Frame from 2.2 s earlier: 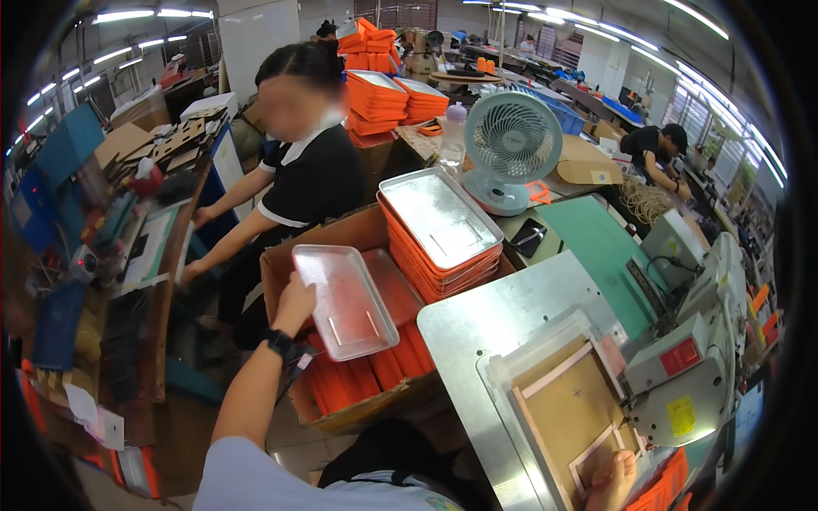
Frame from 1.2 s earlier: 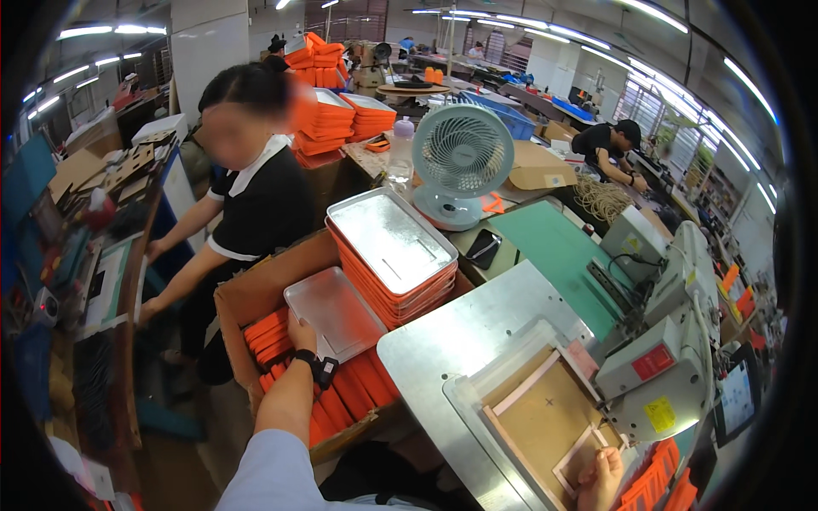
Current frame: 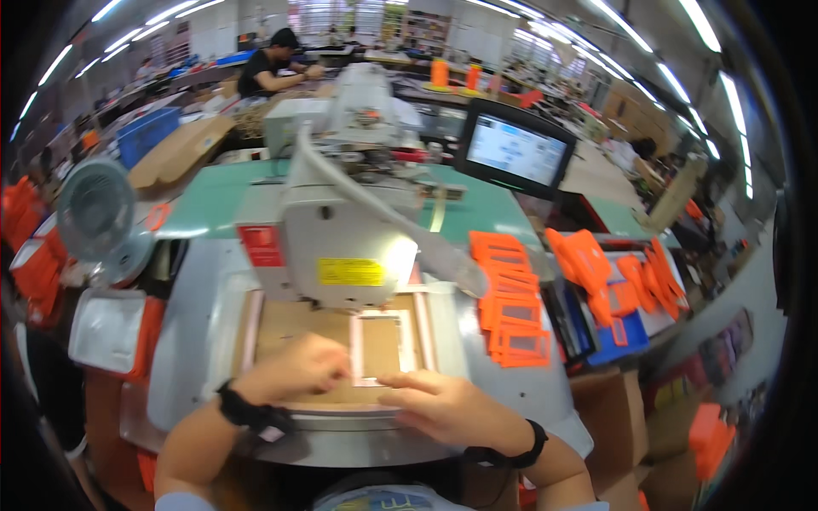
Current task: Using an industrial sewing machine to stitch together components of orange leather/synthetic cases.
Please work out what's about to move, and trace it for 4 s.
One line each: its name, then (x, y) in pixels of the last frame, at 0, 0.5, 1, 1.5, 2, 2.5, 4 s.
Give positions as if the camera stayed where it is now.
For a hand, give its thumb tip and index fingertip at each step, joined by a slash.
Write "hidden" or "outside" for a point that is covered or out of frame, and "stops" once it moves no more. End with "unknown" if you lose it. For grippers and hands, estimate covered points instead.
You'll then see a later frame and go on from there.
small orange window frame: (521, 346) (520, 345) (426, 347) (375, 343) (379, 346) (378, 347) (386, 350)
left hand: (339, 361)/(339, 369) (232, 292)/(243, 283) (339, 374)/(356, 360) (341, 370)/(359, 354) (339, 378)/(362, 362) (338, 383)/(362, 366) (353, 376)/(367, 350)
right hand: (402, 411)/(395, 397) (536, 359)/(549, 331) (456, 331)/(452, 324) (395, 329)/(373, 307) (405, 337)/(381, 313) (394, 329)/(381, 311) (401, 329)/(390, 319)

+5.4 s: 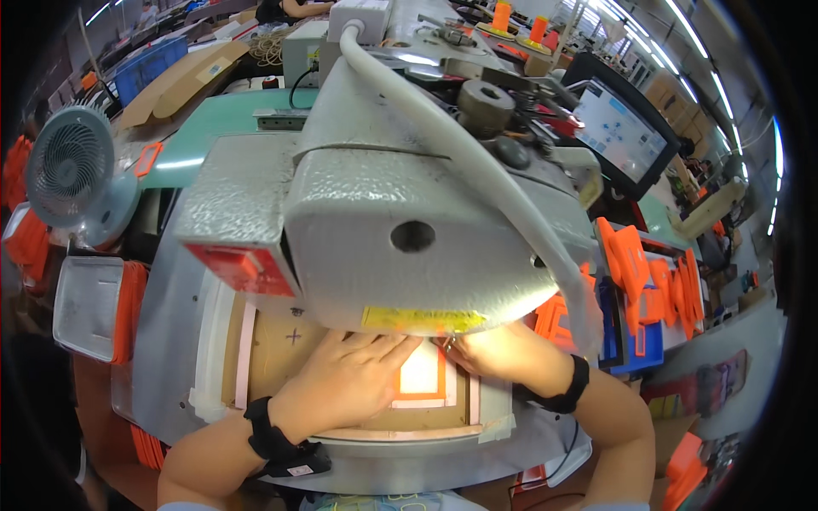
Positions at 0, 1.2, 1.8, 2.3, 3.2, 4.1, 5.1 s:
small orange window frame: (421, 368) (414, 352) (418, 353) stops
orange case panel with silver lining and white cross: (569, 454) (569, 454) (569, 454) (556, 429) (669, 389) (680, 390) (641, 324)
left hand: (387, 373)/(409, 338) (377, 406)/(408, 388) (359, 393)/(387, 382) (356, 385)/(381, 375) outside/(487, 461) outside/(455, 493) (179, 365)/(147, 351)
right hand: (447, 341)/(445, 320) (444, 382)/(439, 332) (601, 429)/(606, 421) (538, 468)/(541, 468) (630, 468)/(639, 433) (606, 444)/(604, 414) (606, 408)/(587, 379)

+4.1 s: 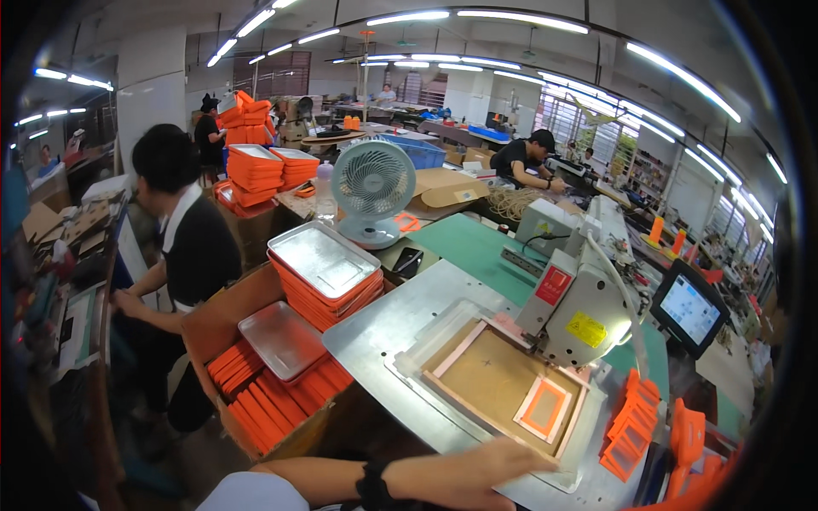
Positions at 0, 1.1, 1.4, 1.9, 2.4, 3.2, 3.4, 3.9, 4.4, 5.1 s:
orange case panel with silver lining and white cross: hidden (679, 449) (661, 459) (640, 465) (629, 464) (618, 470) (612, 472) (624, 467) (618, 479) (534, 443)
left hand: (506, 502)/(545, 465) (377, 341)/(359, 318) (374, 343)/(358, 318) (343, 343)/(331, 319) (330, 448)/(328, 427) (301, 491)/(299, 482) (302, 491)/(300, 482) (295, 494)/(297, 486) (448, 489)/(480, 448) (441, 428)/(458, 431)
right hand: outside outside/(626, 491) outside/(620, 496) outside/(609, 508) outside/(611, 502) outside/(605, 504) outside/(604, 506) outside/(609, 506) outside/(595, 504) (589, 508)/(614, 490)

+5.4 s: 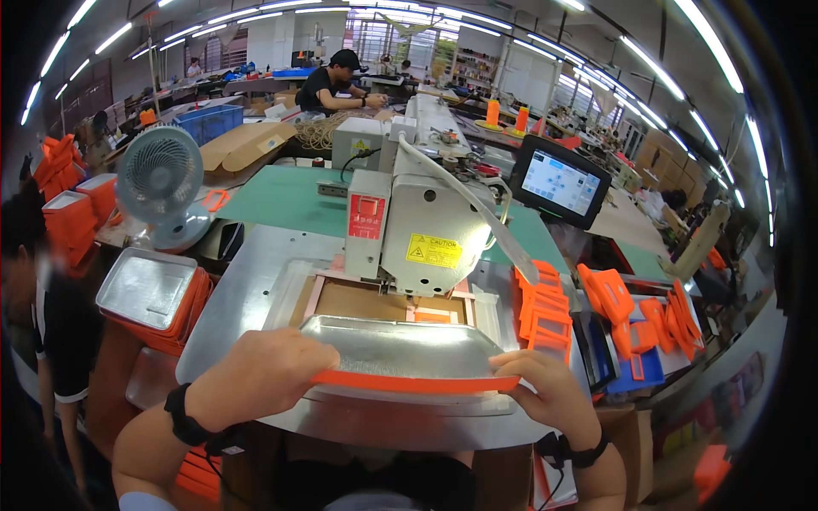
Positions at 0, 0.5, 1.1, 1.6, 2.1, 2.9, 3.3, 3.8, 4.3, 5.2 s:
orange case panel with silver lining and white cross: (406, 354) (391, 327) (391, 337) (391, 343) (390, 340) (394, 336) stops
left hand: (310, 374)/(324, 368) (314, 360)/(338, 343) (326, 383)/(347, 368) (344, 387)/(348, 366) (376, 373)/(393, 322) (384, 402)/(392, 342) (370, 398)/(384, 339) (368, 399)/(385, 340) (384, 398)/(393, 338) (363, 380)/(384, 328)
right hand: (500, 390)/(501, 378) (482, 371)/(473, 358) (478, 383)/(466, 369) (467, 410)/(460, 377) (464, 410)/(459, 378) (466, 406)/(456, 375) (461, 333)/(456, 317) (453, 364)/(457, 338) (471, 386)/(468, 309) (445, 368)/(460, 351)

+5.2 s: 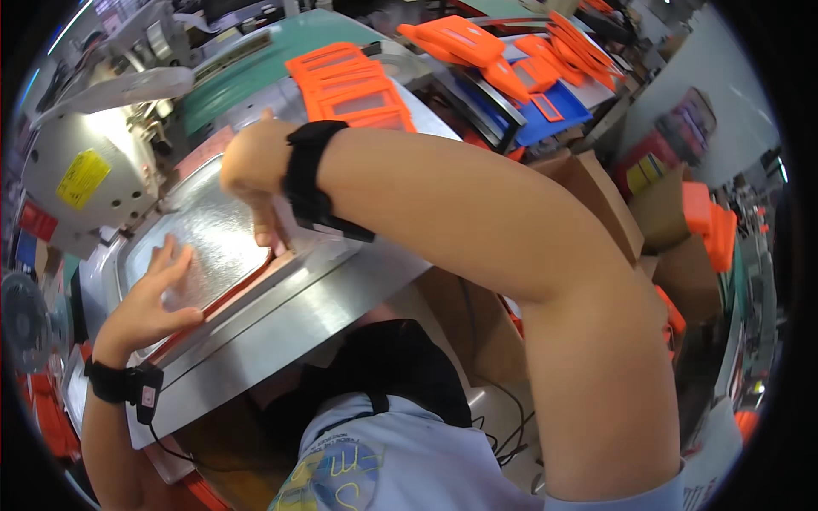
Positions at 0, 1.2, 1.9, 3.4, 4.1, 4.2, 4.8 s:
orange case panel with silver lining and white cross: (198, 249) (198, 271) (199, 269) (166, 260) (166, 244) (167, 243) (203, 246)
left hand: (200, 324)/(188, 252) (236, 320)/(229, 262) (238, 318)/(230, 261) (192, 304)/(190, 258) (159, 263)/(169, 243) (169, 259)/(175, 236) (202, 254)/(207, 227)
right hand: (273, 241)/(283, 207) (305, 254)/(250, 158) (309, 251)/(251, 158) (237, 246)/(226, 207) (168, 172)/(177, 158) (161, 167)/(172, 154) (257, 196)/(233, 159)

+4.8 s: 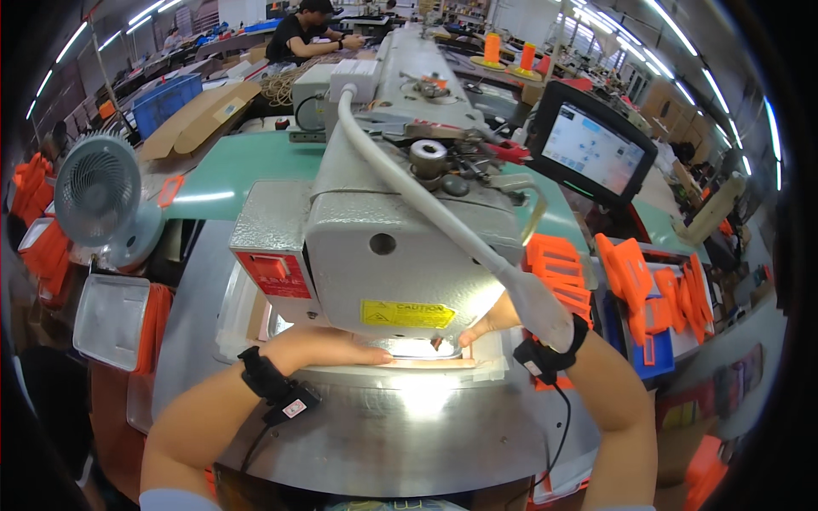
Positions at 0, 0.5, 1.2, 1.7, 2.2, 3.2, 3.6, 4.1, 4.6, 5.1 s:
small orange window frame: hidden hidden hidden hidden hidden hidden hidden (147, 447) (173, 468) (180, 464)
orange case panel with silver lining and white cross: (383, 342) (392, 328) (382, 351) (329, 359) (218, 362) (222, 299) (173, 322) (149, 409) (156, 422) (159, 422)
left hand: (395, 363)/(390, 322) (377, 393)/(365, 312) (276, 333)/(271, 328) (237, 466)/(225, 363) (197, 426)/(198, 418) (232, 373)/(224, 360) (197, 388)/(193, 381) (183, 390)/(213, 348) (179, 404)/(199, 368) (187, 411)/(198, 380)
right hand: (462, 343)/(453, 288) (443, 353)/(451, 308) (467, 346)/(474, 331) (419, 346)/(427, 330) (386, 385)/(385, 365) (467, 298)/(468, 307) (424, 366)/(432, 370) (424, 375)/(432, 378) (420, 377)/(433, 381) (424, 376)/(426, 380)

